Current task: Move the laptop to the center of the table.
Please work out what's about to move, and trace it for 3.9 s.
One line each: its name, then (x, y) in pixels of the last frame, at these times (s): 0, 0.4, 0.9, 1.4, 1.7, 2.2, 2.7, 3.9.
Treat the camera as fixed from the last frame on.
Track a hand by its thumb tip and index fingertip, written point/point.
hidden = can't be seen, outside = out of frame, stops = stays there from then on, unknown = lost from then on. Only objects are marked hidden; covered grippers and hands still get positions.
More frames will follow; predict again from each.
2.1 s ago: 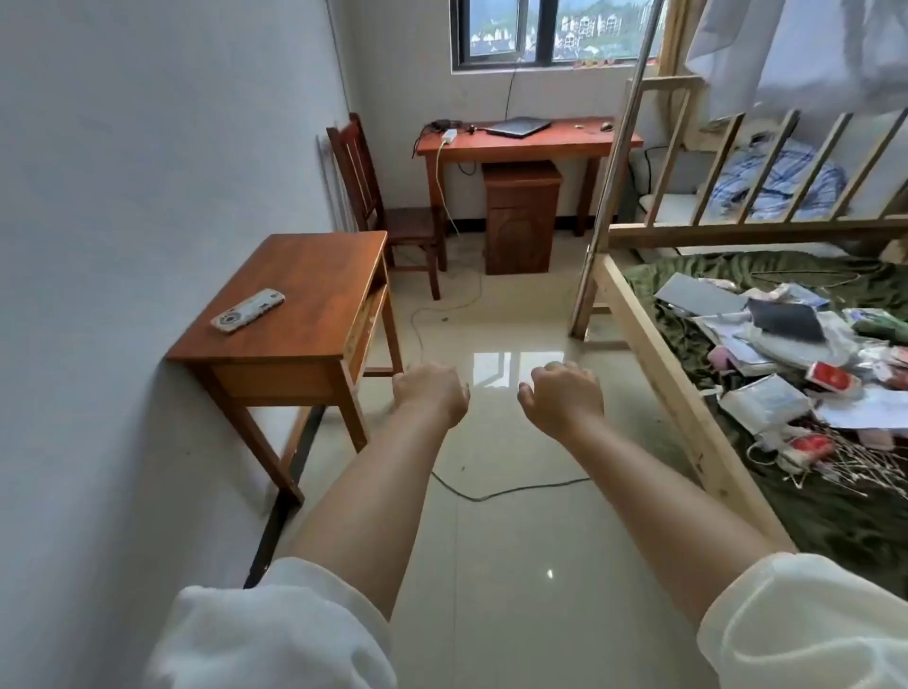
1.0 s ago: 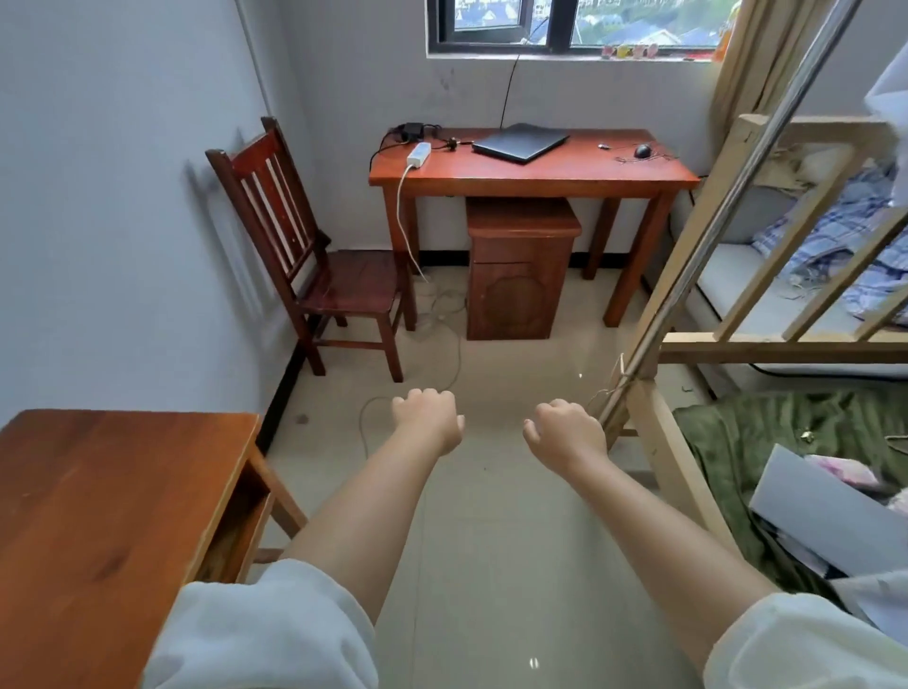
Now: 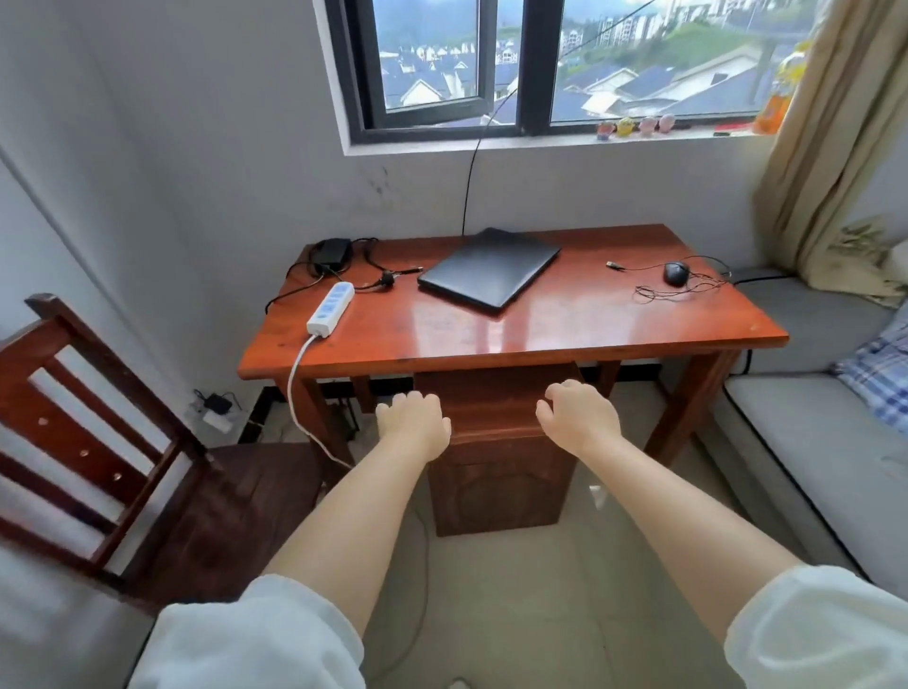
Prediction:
black Dell laptop: (488, 269) (488, 269) (488, 269) (494, 262) (492, 264) (499, 272) (499, 285) (488, 289)
left hand: (445, 414)/(425, 407) (494, 304)/(481, 304) (505, 288)/(493, 287) (516, 296)/(490, 282) (515, 300)/(489, 283) (504, 312)/(485, 292) (471, 327)/(468, 304) (432, 317)/(421, 320)
right hand: (540, 395)/(549, 393) (573, 291)/(576, 297) (577, 261)/(578, 268) (551, 252)/(554, 251) (536, 252)/(552, 249) (550, 265)/(568, 274) (561, 301)/(581, 310) (535, 314)/(563, 318)

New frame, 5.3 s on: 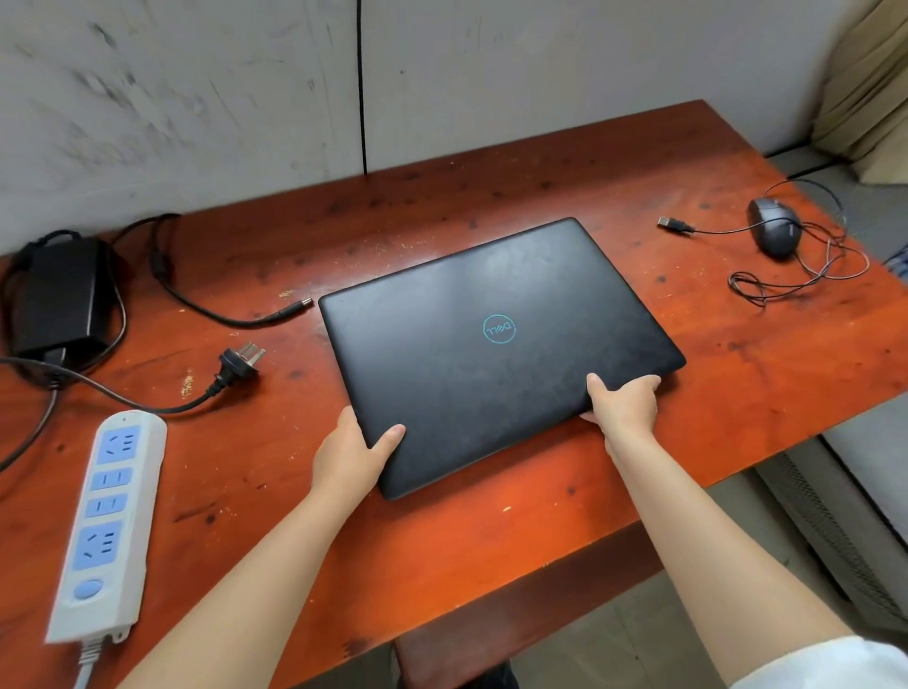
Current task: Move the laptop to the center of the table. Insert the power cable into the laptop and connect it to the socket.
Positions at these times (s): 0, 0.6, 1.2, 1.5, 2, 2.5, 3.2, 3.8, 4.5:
black charger cable with barrel connector: (284, 314) (284, 314) (284, 314) (284, 314) (284, 314) (273, 316) (295, 319) (304, 324) (320, 321)
left hand: (395, 422)/(365, 413) (379, 407)/(359, 391) (386, 414)/(367, 383) (385, 413)/(364, 378) (316, 408)/(283, 367) (219, 321)/(229, 299) (263, 319)/(275, 312) (279, 320)/(295, 309) (292, 321)/(294, 328)
right hand: (589, 381)/(641, 379) (576, 384)/(610, 368) (585, 379)/(624, 365) (584, 379)/(624, 366) (445, 396)/(453, 355) (343, 322)/(360, 288) stops

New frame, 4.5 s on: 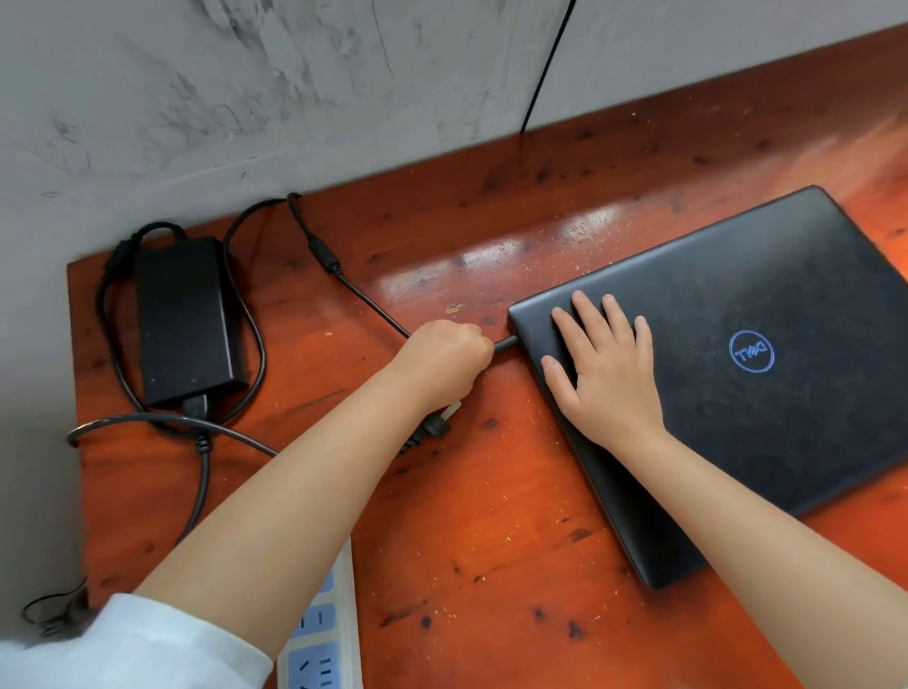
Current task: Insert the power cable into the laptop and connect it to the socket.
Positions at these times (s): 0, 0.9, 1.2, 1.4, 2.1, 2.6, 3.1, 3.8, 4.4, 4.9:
black power cord with three-pin plug: (434, 425) (350, 404) (245, 579) (240, 577) (291, 539) (268, 542) (297, 535) (309, 533) (298, 532) (298, 532)
left hand: (470, 348)/(466, 353) (331, 436)/(319, 402) (225, 571)/(211, 567) (227, 558)/(198, 589) (272, 518)/(259, 523) (243, 538)/(215, 571) (264, 532)/(254, 530) (269, 546)/(273, 525) (894, 426)/(831, 383) outside
right hand: (548, 358)/(558, 312) (517, 389)/(542, 332) (382, 496)/(377, 440) (378, 499)/(371, 442) (378, 500)/(374, 446) (378, 499)/(373, 447) (380, 498)/(376, 447) (403, 497)/(405, 452) outside outside

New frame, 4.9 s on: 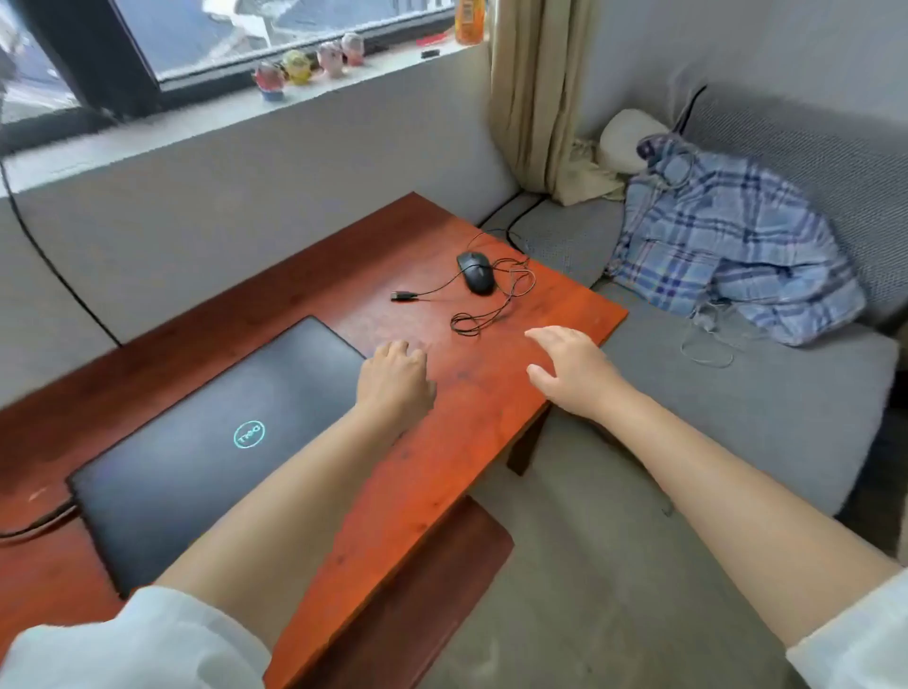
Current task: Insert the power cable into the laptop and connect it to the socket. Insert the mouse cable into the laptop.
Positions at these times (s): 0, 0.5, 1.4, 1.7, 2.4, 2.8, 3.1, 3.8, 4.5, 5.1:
black wired mouse: (477, 273) (477, 273) (477, 273) (477, 273) (477, 273) (477, 273) (477, 273) (477, 273) (477, 273) (467, 291)
mouse cable with USB plug: (404, 296) (404, 296) (388, 297) (345, 320) (336, 333) (335, 333) (335, 334) (333, 334) (341, 326) (341, 326)
left hand: (428, 376)/(413, 362) (449, 330)/(435, 326) (380, 359)/(351, 361) (331, 361)/(300, 363) (328, 373)/(300, 378) (329, 374)/(298, 377) (329, 376)/(298, 379) (329, 376)/(297, 377) (357, 348)/(340, 342) (403, 343)/(381, 343)
right hand: (527, 365)/(525, 331) (532, 284)/(523, 274) (392, 297)/(393, 296) (346, 317)/(348, 320) (340, 326)/(338, 331) (336, 327)/(334, 332) (334, 330)/(334, 332) (335, 330)/(336, 333) (378, 302)/(370, 303) (478, 284)/(442, 288)

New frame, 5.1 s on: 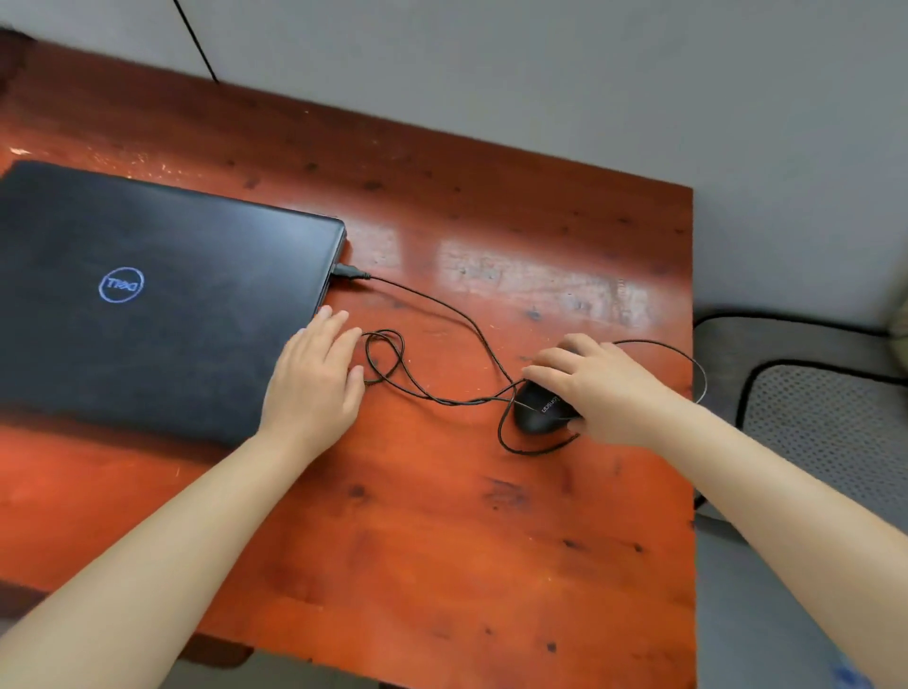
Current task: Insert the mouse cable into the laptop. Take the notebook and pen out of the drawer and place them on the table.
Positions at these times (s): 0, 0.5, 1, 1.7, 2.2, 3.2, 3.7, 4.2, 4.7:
black wired mouse: (548, 399) (397, 418) (404, 420) stops
wooden drawer: hidden hidden hidden hidden hidden (112, 602) (115, 602) (120, 595) (103, 624)
left hand: (351, 376)/(346, 344) (217, 406)/(216, 368) outside outside outside (7, 588)/outside (10, 573)/outside (20, 569)/outside outside
right hand: (562, 413)/(512, 362) (417, 439)/(350, 427) (121, 436)/(107, 395) outside outside (212, 626)/(258, 625) (214, 641)/(253, 628) (233, 639)/(266, 613) (213, 667)/(237, 643)

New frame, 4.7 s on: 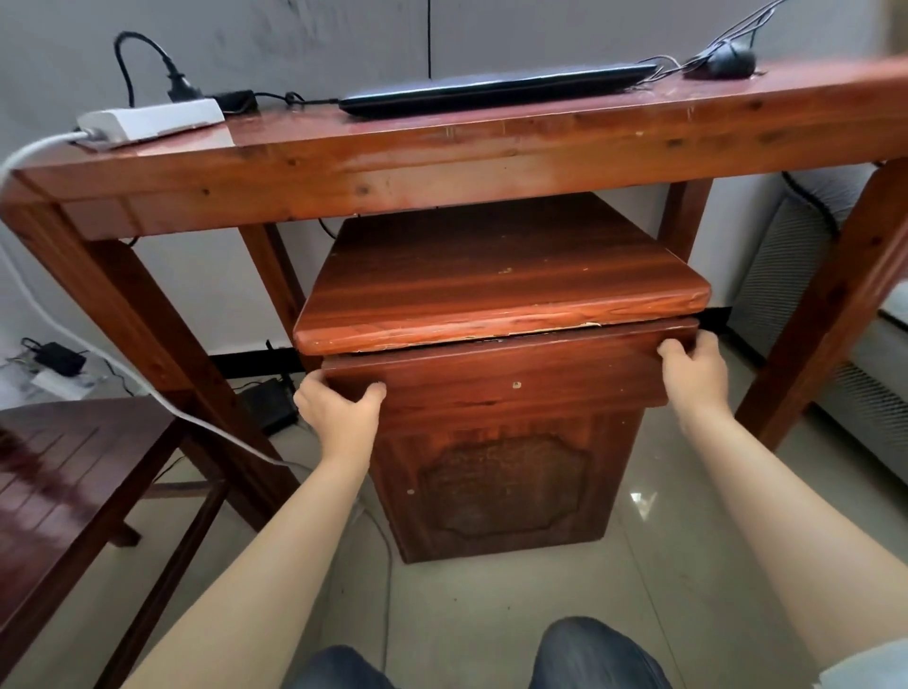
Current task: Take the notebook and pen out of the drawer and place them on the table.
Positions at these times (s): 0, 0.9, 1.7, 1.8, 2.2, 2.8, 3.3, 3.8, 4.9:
wooden drawer: (514, 379) (523, 428) (519, 457) (524, 445) (526, 431) (520, 448) (512, 447) stops
gray ring-bound notebook: hidden (517, 428) (517, 428) (517, 428) (517, 428) (517, 428) (482, 412) (489, 405) (542, 412)
black and clear pen: hidden hidden hidden hidden hidden hidden hidden (592, 395) (683, 433)
left hand: (380, 378)/(335, 374) (432, 467)/(432, 442) (436, 518)/(428, 504) (430, 486)/(418, 471) (430, 473)/(422, 451) (439, 520)/(443, 493) (405, 466)/(399, 455) (463, 480)/(444, 404) (478, 488)/(490, 415)
right hand: (671, 337)/(670, 331) (615, 460)/(612, 441) (613, 483)/(619, 472) (615, 459)/(625, 438) (620, 451)/(617, 426) (618, 514)/(616, 485) (502, 465)/(481, 474) (574, 427)/(593, 408) (586, 386)/(610, 396)

